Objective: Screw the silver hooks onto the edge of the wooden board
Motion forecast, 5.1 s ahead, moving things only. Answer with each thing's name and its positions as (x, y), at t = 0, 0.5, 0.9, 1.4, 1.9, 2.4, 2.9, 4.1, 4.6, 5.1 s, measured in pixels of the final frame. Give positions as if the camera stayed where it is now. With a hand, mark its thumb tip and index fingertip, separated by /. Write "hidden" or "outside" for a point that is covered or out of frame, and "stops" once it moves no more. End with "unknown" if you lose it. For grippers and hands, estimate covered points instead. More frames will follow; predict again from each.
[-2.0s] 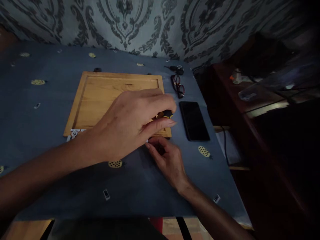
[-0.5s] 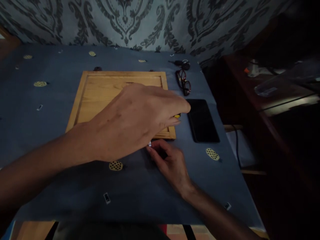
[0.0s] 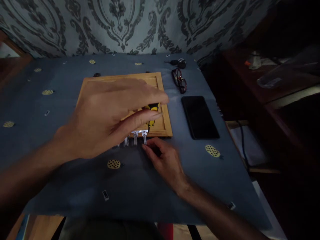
yellow and black screwdriver: (153, 113) (146, 114) (147, 117) (148, 117) (151, 120) (156, 123) (158, 119) (154, 129) (150, 122) (152, 122)
left hand: (160, 106)/(169, 101) (154, 114)/(159, 108) (154, 117)/(161, 112) (154, 116)/(160, 112) (162, 125)/(160, 117) (164, 128)/(164, 117) (162, 119)/(165, 116) (158, 115)/(169, 119) (165, 123)/(166, 124) (160, 121)/(164, 119)

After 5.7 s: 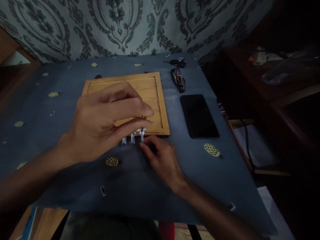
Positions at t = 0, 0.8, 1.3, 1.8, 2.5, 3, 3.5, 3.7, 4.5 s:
yellow and black screwdriver: (143, 117) (134, 108) (137, 115) (138, 114) (140, 113) (141, 116) (144, 119) (144, 121) (144, 117)
left hand: (153, 119)/(154, 118) (134, 101)/(137, 97) (140, 111)/(145, 110) (149, 119)/(144, 123) (155, 119)/(152, 107) (148, 118)/(146, 111) (145, 119)/(156, 120) (150, 119)/(155, 120) (148, 115)/(150, 112)

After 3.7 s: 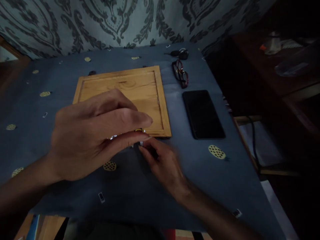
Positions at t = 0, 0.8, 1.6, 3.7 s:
left hand: (147, 128)/(152, 130) (144, 124)/(147, 119) (141, 126)/(145, 127) (127, 127)/(137, 125)

